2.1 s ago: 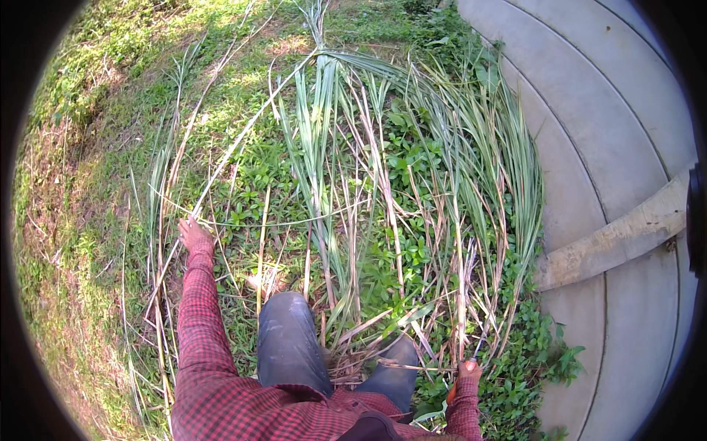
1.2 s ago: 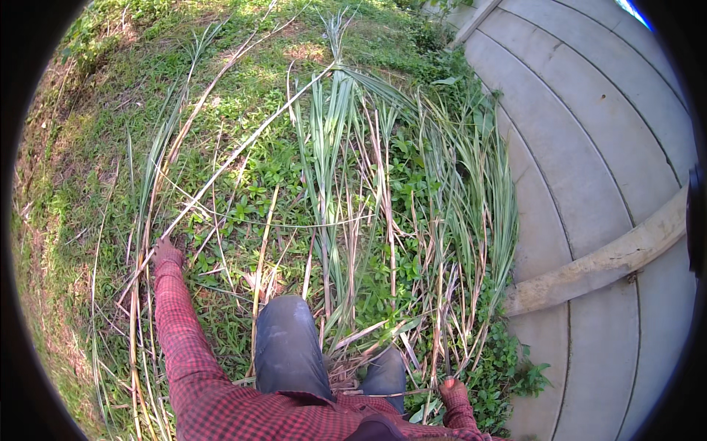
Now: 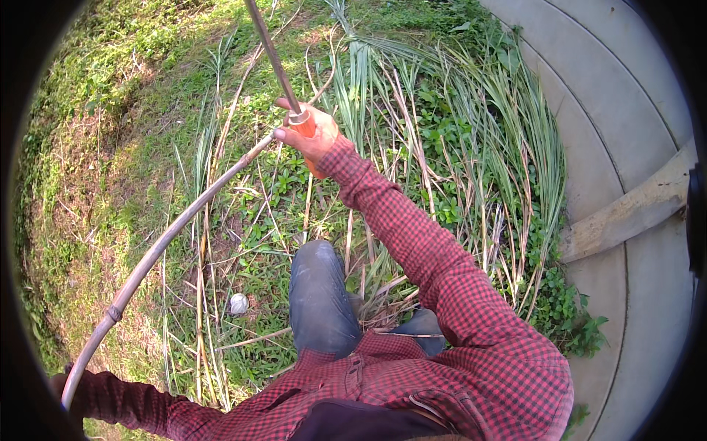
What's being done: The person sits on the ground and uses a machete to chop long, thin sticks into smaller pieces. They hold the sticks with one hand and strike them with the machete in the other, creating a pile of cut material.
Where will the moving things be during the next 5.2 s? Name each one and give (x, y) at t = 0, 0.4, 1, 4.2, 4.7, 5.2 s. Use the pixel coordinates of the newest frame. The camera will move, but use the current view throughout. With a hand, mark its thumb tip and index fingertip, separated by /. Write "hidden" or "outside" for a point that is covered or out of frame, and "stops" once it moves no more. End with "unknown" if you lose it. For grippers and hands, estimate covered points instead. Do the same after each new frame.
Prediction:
machete with orange handle: (292, 101) (197, 142) (67, 176) (366, 149) (393, 236) (397, 233)
long bare cane stalk: (204, 198) (181, 225) (211, 133) hidden hidden hidden
right hand: (280, 141)/(285, 113) (180, 194)/(205, 180) (99, 281)/(132, 218) (372, 159)/(374, 151) (395, 256)/(402, 249) (397, 254)/(406, 248)

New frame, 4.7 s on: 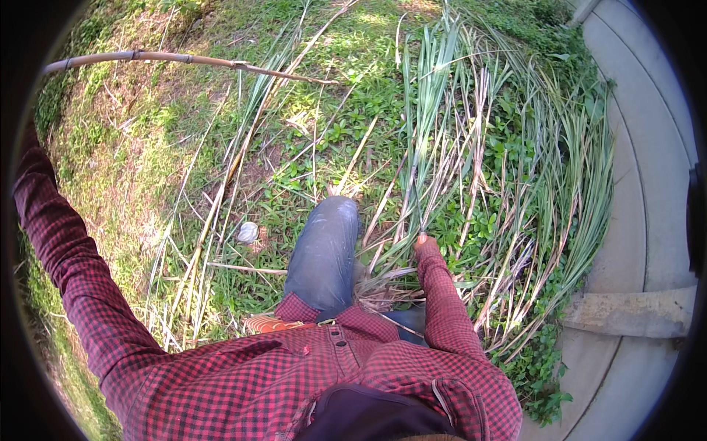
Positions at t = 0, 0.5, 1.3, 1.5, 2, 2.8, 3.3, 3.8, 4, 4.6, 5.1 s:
machete with orange handle: (421, 224) (426, 223) (425, 226) (416, 237) (411, 239) (416, 239) (418, 244) (410, 237) (421, 241) (434, 237) (452, 216)
long bare cane stalk: hidden (29, 230) (93, 228) (96, 223) (103, 238) (185, 166) stops
cane stalk with dry sheath: (245, 149) (245, 149) (245, 149) (245, 149) (245, 149) (245, 149) (212, 175) (241, 160) (242, 157) (306, 175) (305, 161)
thin stalk with green leaves: (234, 149) (234, 149) (234, 149) (234, 149) (234, 149) (234, 149) (234, 149) (234, 149) (234, 149) (250, 207) (246, 230)
right hand: (415, 244)/(424, 240) (418, 242)/(428, 241) (419, 247)/(430, 242) (403, 259)/(420, 247) (399, 258)/(413, 248) (403, 261)/(419, 250) (404, 266)/(419, 257) (398, 258)/(413, 253) (407, 258)/(415, 256) (420, 268)/(429, 262) (443, 251)/(456, 237)

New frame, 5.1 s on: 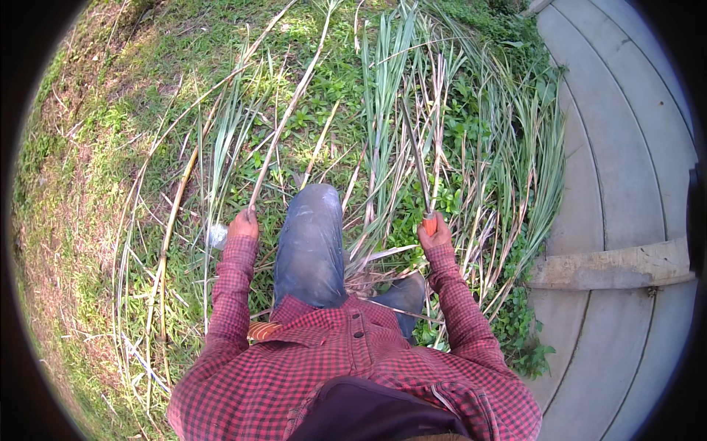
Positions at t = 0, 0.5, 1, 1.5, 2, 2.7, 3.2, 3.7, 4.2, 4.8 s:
machete with orange handle: (425, 193) hidden (457, 224) (369, 128) (330, 136) (345, 132) (320, 193) (315, 202) (312, 202) (299, 140)
cane stalk with dry sheath: (272, 149) (286, 153) (249, 147) (283, 148) (281, 148) (294, 159) (289, 173) (290, 170) (285, 165) (275, 182)
left hand: (252, 206)/(250, 214) (251, 230)/(248, 236) (221, 225)/(222, 238) (257, 235)/(260, 250) (261, 234)/(266, 242) (271, 239)/(277, 251) (280, 242)/(283, 238) (276, 229)/(282, 228) (278, 213)/(286, 225) (264, 215)/(273, 222)
right hand: (421, 227)/(431, 212) outside (453, 252)/(458, 251) (376, 145)/(375, 153) (339, 152)/(333, 161) (350, 152)/(351, 160) (337, 216)/(342, 219) (331, 229)/(339, 233) (333, 233)/(336, 231) (282, 173)/(291, 161)

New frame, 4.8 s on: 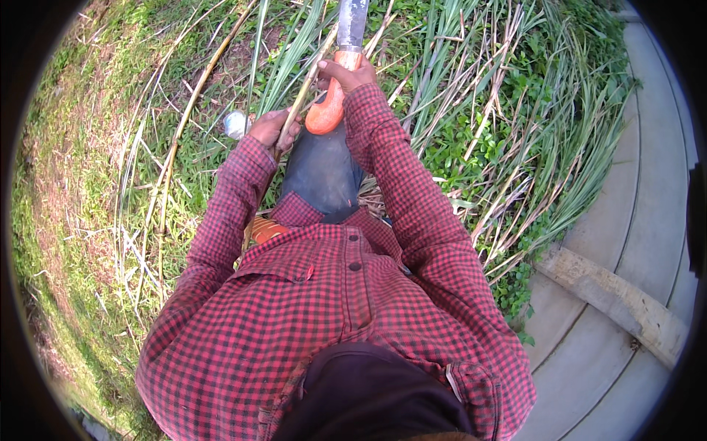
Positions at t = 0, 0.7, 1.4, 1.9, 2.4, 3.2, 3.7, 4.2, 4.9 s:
machete with orange handle: (350, 35) (345, 44) (364, 53) (335, 57) (341, 59) outside (311, 85) (327, 47) outside
cane stalk with dry sheath: (312, 75) (314, 82) (312, 61) (318, 62) (319, 81) (270, 33) (296, 32) (261, 86) (278, 97)
thin stalk with green leaves: (268, 99) (268, 99) (268, 99) (268, 99) (268, 99) (202, 103) (268, 81) (240, 169) (283, 108)
left hand: (291, 107)/(300, 116) (292, 108)/(304, 125) (293, 119)/(287, 121) (277, 148)/(279, 161) (262, 176)/(270, 189) (220, 164)/(225, 179) outside outside (231, 180)/(242, 194)
right hand: (322, 64)/(335, 56) (321, 82)/(321, 67) (331, 87)/(337, 78) (310, 91)/(321, 78) (311, 86)/(324, 82) outside (283, 116)/(294, 107) (287, 72)/(299, 67) outside

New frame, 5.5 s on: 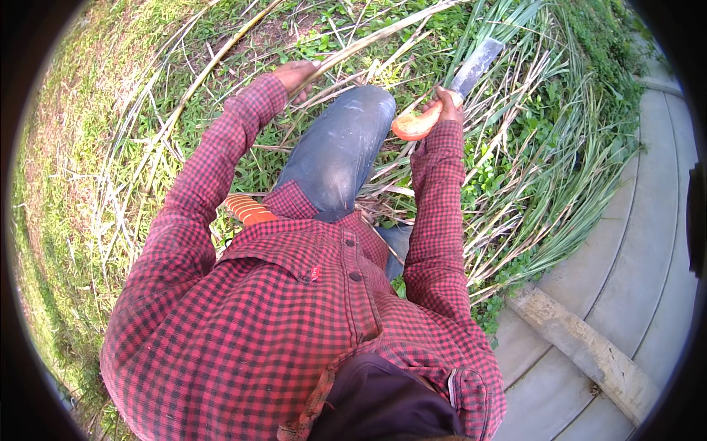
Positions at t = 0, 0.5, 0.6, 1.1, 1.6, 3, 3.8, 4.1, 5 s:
machete with orange handle: (464, 80) (419, 50) (420, 47) (411, 24) (370, 46) (425, 55) (414, 50) (402, 58) (412, 83)
cane stalk with dry sheath: (381, 33) (380, 44) (371, 48) (345, 42) (342, 37) (377, 47) (364, 42) (364, 35) (400, 82)
thin stalk with green leaves: (376, 40) (378, 56) (369, 61) (361, 47) (386, 27) (406, 49) (389, 42) (381, 38) (435, 70)
left hand: (317, 64)/(318, 79) (290, 114)/(290, 91) (274, 139)/(264, 109) (206, 183)/(203, 194) (251, 98)/(238, 132) (276, 121)/(264, 138) (281, 123)/(270, 142) (292, 104)/(282, 120) (366, 106)/(358, 119)
right hand: (438, 88)/(444, 91) (381, 57)/(391, 57) (381, 54)/(393, 55) (387, 44)/(388, 40) (362, 78)/(364, 76) (414, 74)/(415, 74) (407, 68)/(409, 69) (384, 77)/(385, 75) (432, 119)/(444, 114)

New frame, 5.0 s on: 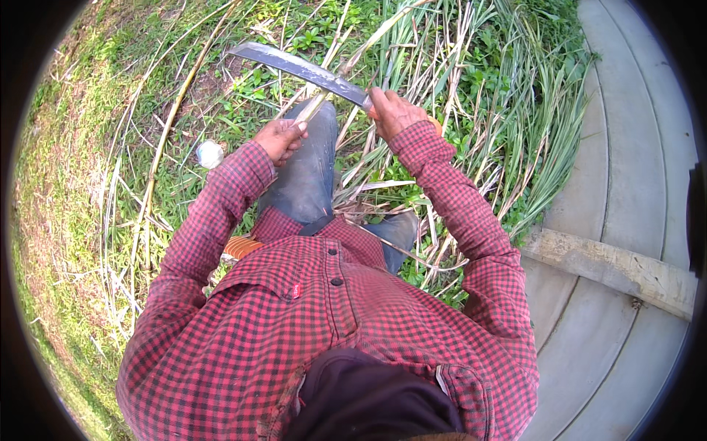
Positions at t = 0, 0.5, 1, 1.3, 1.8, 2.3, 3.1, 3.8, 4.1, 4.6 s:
machete with orange handle: (337, 86) (369, 72) (427, 50) (425, 57) (392, 94) (342, 76) (356, 67) (320, 101) (355, 76) (392, 74)
cane stalk with dry sheath: (326, 90) (366, 56) (365, 44) (361, 52) (332, 53) (321, 98) (315, 87) (280, 119) (277, 114) (284, 136)
thin stalk with green leaves: (345, 68) (380, 47) (377, 37) (376, 40) (352, 37) hidden hidden hidden hidden hidden
left hand: (304, 124)/(302, 138) (338, 96)/(338, 107) (329, 90)/(330, 102) (319, 102)/(321, 112) (263, 134)/(257, 156) (259, 186)/(248, 215) (249, 192)/(241, 220) (219, 252)/(210, 267) (201, 269)/(197, 281) (193, 272)/(185, 253)
right hand: (368, 111)/(377, 102) (412, 92)/(418, 82) (441, 89)/(448, 82) (432, 96)/(441, 91) (385, 135)/(399, 120) (371, 117)/(376, 96) (378, 99)/(384, 87) (357, 121)/(360, 105) (382, 104)/(386, 94) (404, 93)/(409, 94)

